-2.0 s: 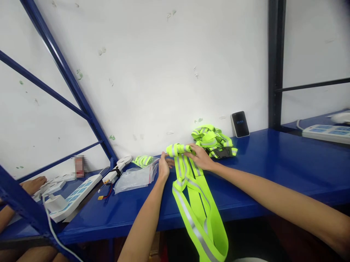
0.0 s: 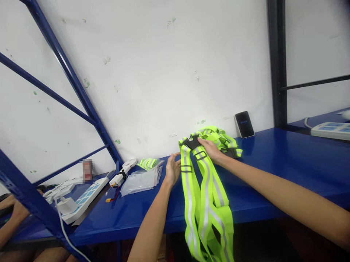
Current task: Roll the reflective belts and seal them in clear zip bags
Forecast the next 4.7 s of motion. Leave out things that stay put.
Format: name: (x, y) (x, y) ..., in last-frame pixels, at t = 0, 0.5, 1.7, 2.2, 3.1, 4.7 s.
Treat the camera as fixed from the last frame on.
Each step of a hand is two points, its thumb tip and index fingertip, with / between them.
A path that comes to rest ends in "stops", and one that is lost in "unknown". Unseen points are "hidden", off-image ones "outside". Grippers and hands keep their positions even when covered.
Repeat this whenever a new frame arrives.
neon yellow reflective belt: (203, 191) (209, 194) (205, 195) (203, 197) (205, 196) (199, 198)
left hand: (175, 155)/(181, 153) (192, 163)/(178, 148) (185, 159)/(186, 157) (188, 164)/(188, 162) (190, 162)/(188, 156) (182, 159)/(180, 154)
right hand: (197, 138)/(195, 145) (194, 143)/(191, 149) (194, 158)/(190, 155) (191, 162)/(189, 161) (192, 158)/(189, 155) (194, 160)/(185, 149)

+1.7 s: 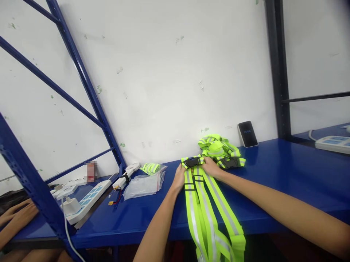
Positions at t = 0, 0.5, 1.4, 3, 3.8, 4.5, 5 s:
neon yellow reflective belt: (208, 204) (206, 205) (208, 205) (202, 206) (203, 207) (197, 207) (196, 205)
right hand: (198, 165)/(194, 162) (195, 169)/(193, 168) (195, 165)/(192, 162) (198, 167)/(189, 155) (195, 164)/(194, 154) (198, 164)/(195, 161) (195, 166)/(193, 161)

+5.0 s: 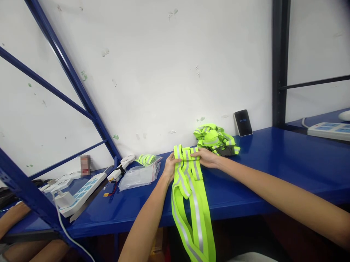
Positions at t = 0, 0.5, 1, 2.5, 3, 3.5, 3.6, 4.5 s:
neon yellow reflective belt: (190, 193) (190, 189) (191, 184) (191, 169) (192, 163) (193, 161) (193, 160) (190, 156)
left hand: (182, 161)/(179, 151) (181, 156)/(177, 148) (178, 153)/(181, 152) unknown
right hand: (189, 156)/(187, 151) (191, 156)/(186, 151) (190, 158)/(185, 144) (194, 148)/(188, 144) (196, 152)/(192, 138) (198, 141)/(195, 137) (197, 142)/(196, 137) (193, 152)/(195, 142)

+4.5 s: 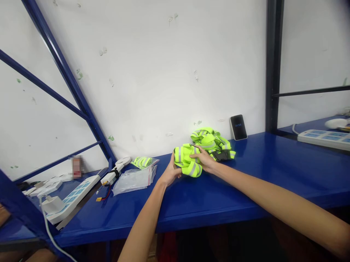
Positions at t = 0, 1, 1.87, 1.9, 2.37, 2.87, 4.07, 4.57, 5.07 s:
neon yellow reflective belt: (187, 159) (183, 162) (175, 167) (174, 166) (174, 167) (183, 165) (180, 170) (180, 168) (180, 167)
left hand: (186, 171)/(176, 150) (180, 165)/(176, 155) (169, 159)/(169, 162) (168, 158)/(169, 161) (170, 158)/(170, 164) (177, 157)/(177, 154) (174, 158)/(171, 165) (176, 159)/(174, 160) (175, 160)/(174, 154)
right hand: (190, 156)/(192, 145) (185, 163)/(185, 158) (181, 163)/(173, 154) (181, 164)/(172, 154) (177, 174)/(172, 169) (189, 157)/(181, 157) (187, 178)/(173, 162) (187, 178)/(178, 160) (186, 173)/(180, 161)

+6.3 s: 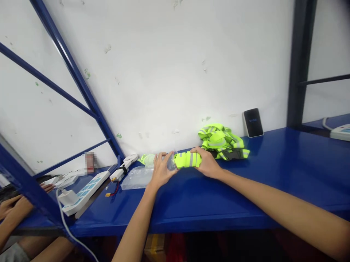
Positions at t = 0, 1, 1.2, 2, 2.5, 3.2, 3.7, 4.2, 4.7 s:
neon yellow reflective belt: (186, 159) (189, 165) (190, 165) (186, 161) (173, 168) (184, 162) (180, 164) stops
clear zip bag: (162, 162) (167, 170) (166, 171) (170, 167) (174, 169) (180, 163) (179, 165) (179, 166) (180, 163)
left hand: (178, 169)/(173, 151) (188, 172)/(185, 156) (189, 174)/(185, 159) (188, 169)/(184, 153) (193, 173)/(193, 156) (177, 160)/(181, 158) (172, 157)/(176, 160) (176, 158)/(179, 158) (182, 160)/(179, 156)
right hand: (194, 163)/(191, 154) (191, 160)/(191, 161) (192, 162)/(192, 160) (189, 159)/(188, 154) (190, 169)/(188, 172) (191, 156)/(188, 156) (192, 162)/(181, 157) (187, 169)/(186, 167) (189, 161)/(186, 165)

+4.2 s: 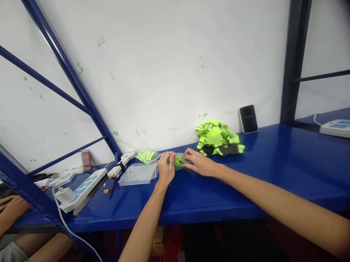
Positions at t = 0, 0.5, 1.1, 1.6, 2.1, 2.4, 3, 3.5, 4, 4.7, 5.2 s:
neon yellow reflective belt: (178, 162) (178, 161) (179, 169) (184, 172) (184, 173) (184, 172) (184, 171) (182, 173) (183, 174) (184, 174) (179, 147)
clear zip bag: (176, 162) (177, 160) (177, 167) (182, 170) (183, 171) (183, 171) (183, 170) (181, 172) (183, 174) (183, 173) (180, 147)
left hand: (173, 154)/(176, 154) (179, 156)/(176, 153) (181, 152)/(179, 155) (183, 149)/(184, 154) (183, 149)/(185, 151) (186, 151)/(187, 154) (182, 149)/(185, 153) (185, 154)/(185, 154) (183, 153)/(187, 155) (178, 152)/(182, 152) (190, 164)/(193, 165)
right hand: (184, 165)/(183, 163) (186, 157)/(183, 161) (186, 153)/(189, 155) (188, 155)/(189, 157) (187, 155)/(188, 157) (187, 154)/(189, 158) (189, 156)/(192, 160) (188, 158)/(188, 161) (186, 157)/(191, 162) (186, 156)/(195, 162) (192, 121)/(195, 121)

